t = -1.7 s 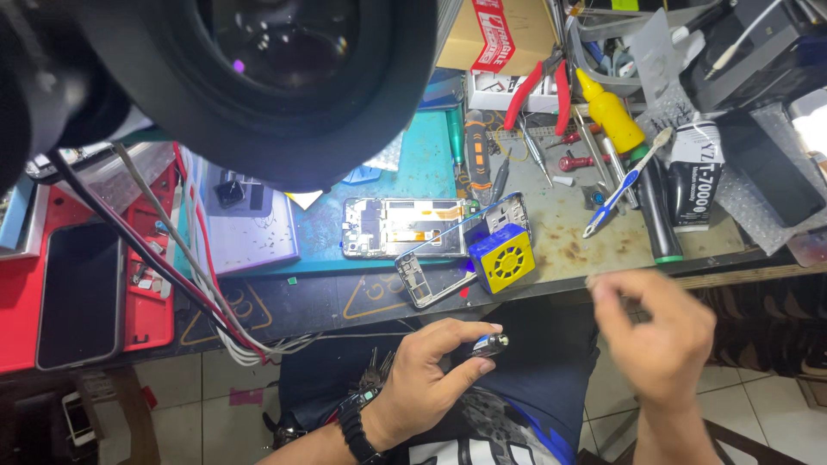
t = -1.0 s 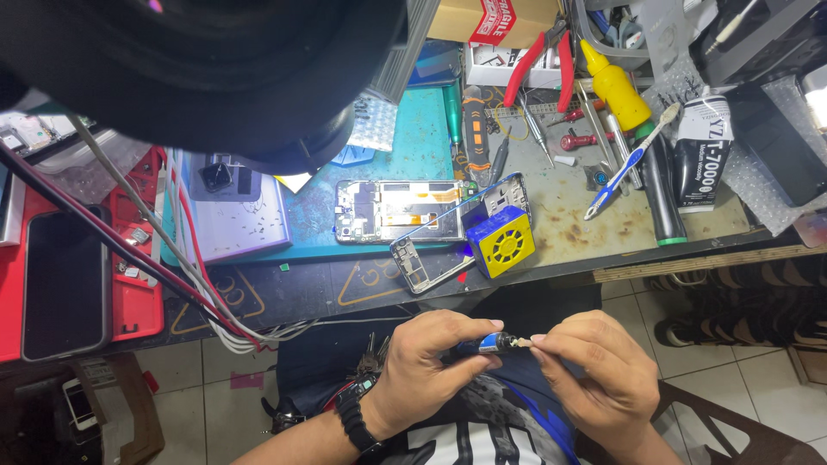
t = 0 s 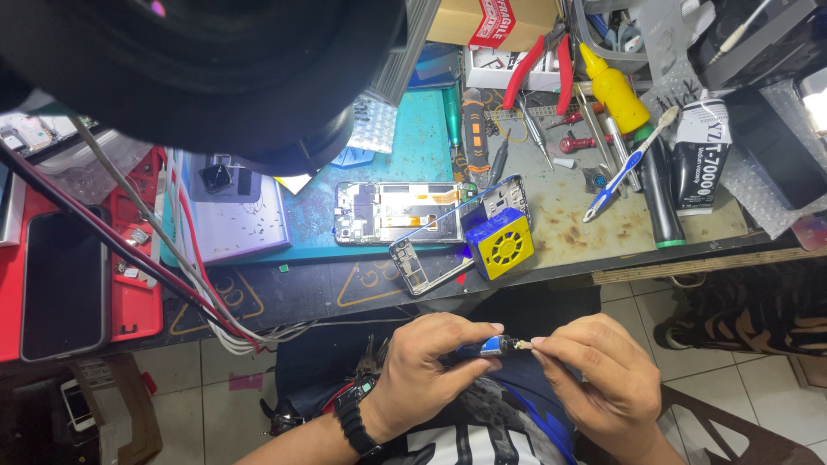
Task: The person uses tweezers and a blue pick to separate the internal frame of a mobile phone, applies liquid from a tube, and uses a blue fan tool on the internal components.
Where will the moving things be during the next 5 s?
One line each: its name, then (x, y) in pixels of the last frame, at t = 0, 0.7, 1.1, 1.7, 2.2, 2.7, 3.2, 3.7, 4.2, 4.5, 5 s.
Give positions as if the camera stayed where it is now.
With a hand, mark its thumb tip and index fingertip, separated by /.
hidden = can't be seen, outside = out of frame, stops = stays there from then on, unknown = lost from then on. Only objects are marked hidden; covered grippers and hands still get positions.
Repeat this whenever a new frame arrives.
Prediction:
syringe tube with blue label: (492, 346) (489, 345) (489, 346) (488, 345) (491, 345) (493, 346) (495, 351) (496, 350) (499, 355) (553, 352) (545, 75)
left hand: (494, 367)/(495, 330) (492, 364)/(492, 327) (491, 362)/(490, 329) (490, 362)/(489, 329) (489, 358)/(489, 329) (490, 358)/(492, 331) (494, 369)/(496, 337) (495, 369)/(499, 334) (501, 374)/(491, 343) (497, 409)/(494, 355) (363, 292)/(346, 279)
right hand: (534, 351)/(542, 339) (540, 357)/(544, 344) (536, 356)/(540, 344) (536, 357)/(540, 345) (537, 353)/(540, 338) (535, 355)/(537, 341) (535, 358)/(537, 344) (541, 365)/(557, 327) (503, 378)/(506, 346) (566, 341)/(562, 324) (536, 79)/(555, 68)

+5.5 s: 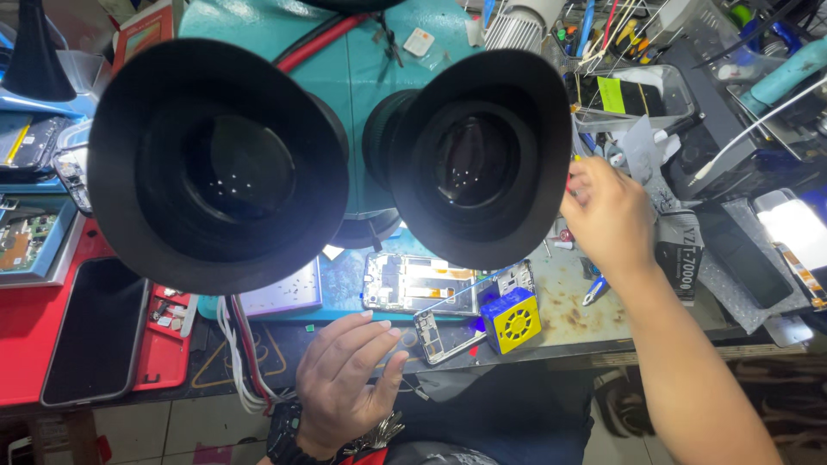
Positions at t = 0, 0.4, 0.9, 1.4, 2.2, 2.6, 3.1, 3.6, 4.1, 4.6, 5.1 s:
left hand: (404, 350)/(393, 336) (395, 336)/(388, 330) (415, 339)/(398, 309) (441, 349)/(417, 309) (418, 349)/(389, 366) (424, 354)/(395, 371) (426, 355)/(399, 370) (397, 315)/(407, 280) (402, 317)/(410, 280) (401, 311)/(402, 281) (418, 321)/(406, 290)
right hand: (561, 190)/(575, 173) (611, 313)/(610, 319) (527, 355)/(565, 325) (515, 364)/(572, 302) (576, 315)/(573, 326) (567, 315)/(568, 321) (564, 316)/(568, 321) (565, 315)/(568, 318) (548, 322)/(564, 312) (546, 319)/(562, 275) (509, 340)/(554, 282)

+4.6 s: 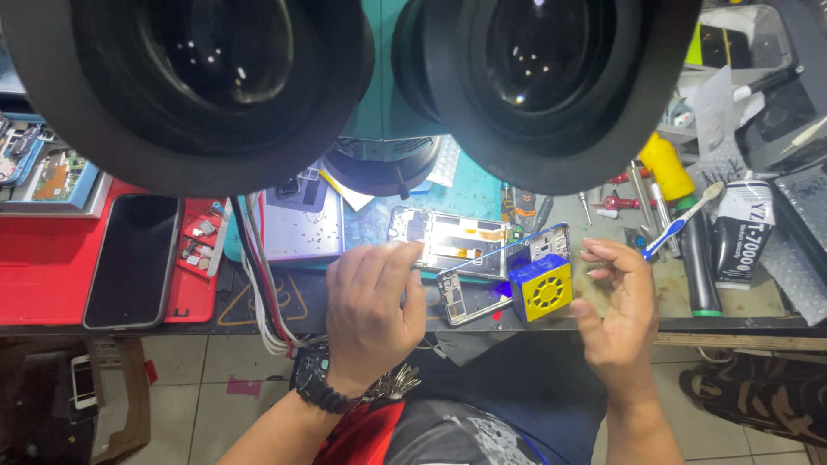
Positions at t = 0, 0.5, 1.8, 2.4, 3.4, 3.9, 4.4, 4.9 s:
phone internal frame: (486, 278) (486, 278) (532, 261) (532, 258) (541, 254) (535, 261) (533, 249) (531, 250)
blue and yellow UV fan tool: (543, 289) (543, 289) (568, 284) (565, 278) (575, 278) (578, 283) (577, 271) (567, 257)
left hand: (415, 274)/(418, 242) (433, 286)/(422, 253) (477, 322)/(509, 286) (482, 315)/(515, 287) (476, 312)/(510, 280) (477, 312)/(512, 285) (474, 313)/(506, 278) (484, 321)/(517, 286)
right hand: (573, 296)/(598, 250) (529, 315)/(587, 257) (564, 309)/(596, 258) (549, 309)/(605, 261) (567, 307)/(618, 260) (571, 309)/(623, 265) (570, 302)/(634, 254) (568, 259)/(588, 237)

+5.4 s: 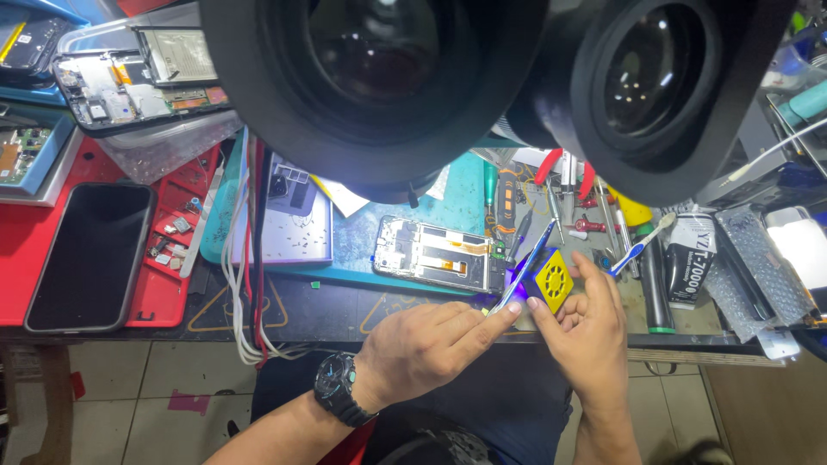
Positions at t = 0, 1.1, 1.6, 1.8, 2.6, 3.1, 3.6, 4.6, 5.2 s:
blue and yellow UV fan tool: (550, 280) (565, 292) (565, 292) (565, 292) (565, 292) (565, 292) (559, 294) (539, 286) (539, 286)
left hand: (479, 333)/(519, 300) (484, 346)/(516, 298) (486, 351)/(521, 297) (486, 351)/(522, 299) (478, 345)/(514, 298) (471, 344)/(518, 303) stops
right hand: (535, 302)/(569, 259) (464, 374)/(471, 359) (457, 369)/(465, 357) (456, 368)/(465, 355) (454, 371)/(463, 354) (505, 381)/(515, 377) (532, 303)/(564, 263) (569, 389)/(583, 364) (415, 373)/(416, 364)

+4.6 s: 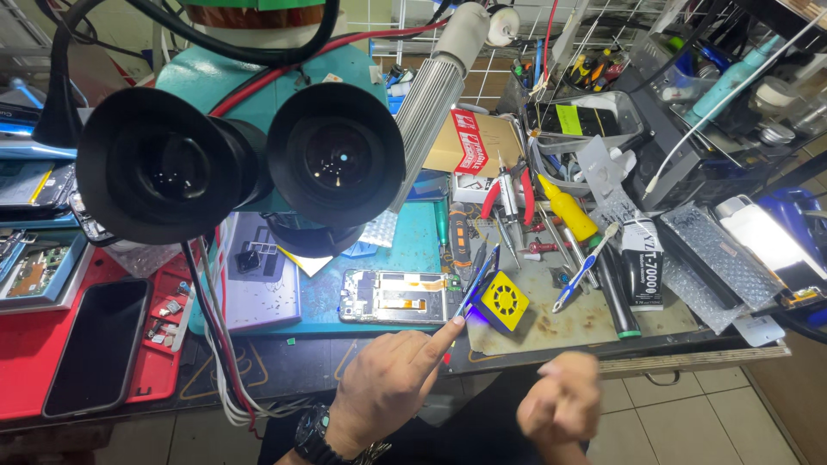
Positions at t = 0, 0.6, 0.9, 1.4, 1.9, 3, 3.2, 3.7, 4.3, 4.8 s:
left hand: (437, 362)/(460, 315) (436, 366)/(471, 320) (436, 364)/(463, 317) (435, 365)/(453, 315) (426, 360)/(442, 318) (431, 359)/(446, 317) (431, 357)/(446, 318) (433, 360)/(450, 320) (442, 363)/(461, 315) (439, 364)/(461, 314)
right hand: (541, 392)/(552, 366) (420, 414)/(422, 405) (418, 416)/(421, 408) (417, 420)/(417, 411) (428, 403)/(420, 392) (429, 405)/(421, 404) (433, 404)/(424, 402) (435, 404)/(426, 400) (720, 291)/(737, 281) (739, 272)/(749, 269)

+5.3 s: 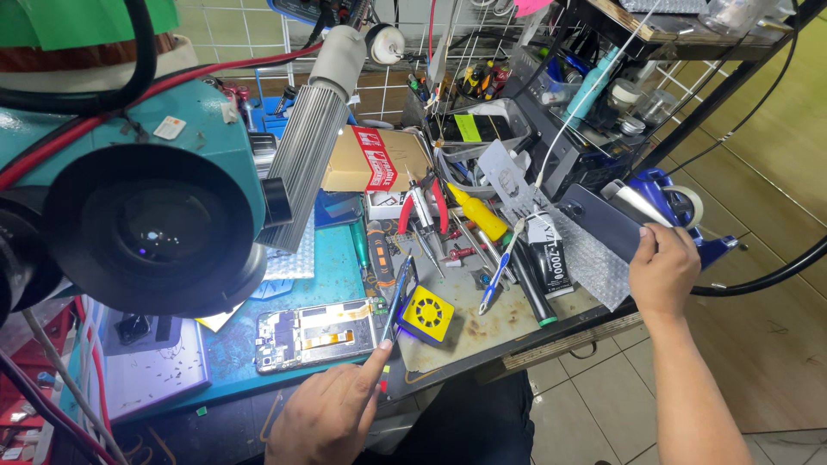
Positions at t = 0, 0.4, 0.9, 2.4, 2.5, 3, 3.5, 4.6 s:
dark grey smartphone: (605, 223) (619, 213) (596, 225) (568, 225) (567, 225) (574, 231) stops
right hand: (647, 230)/(647, 230) (665, 229)/(661, 226) (633, 228)/(640, 222) (575, 262)/(573, 247) (572, 258)/(575, 244) (516, 271)/(519, 254) (460, 267)/(456, 259) (525, 196)/(530, 193)

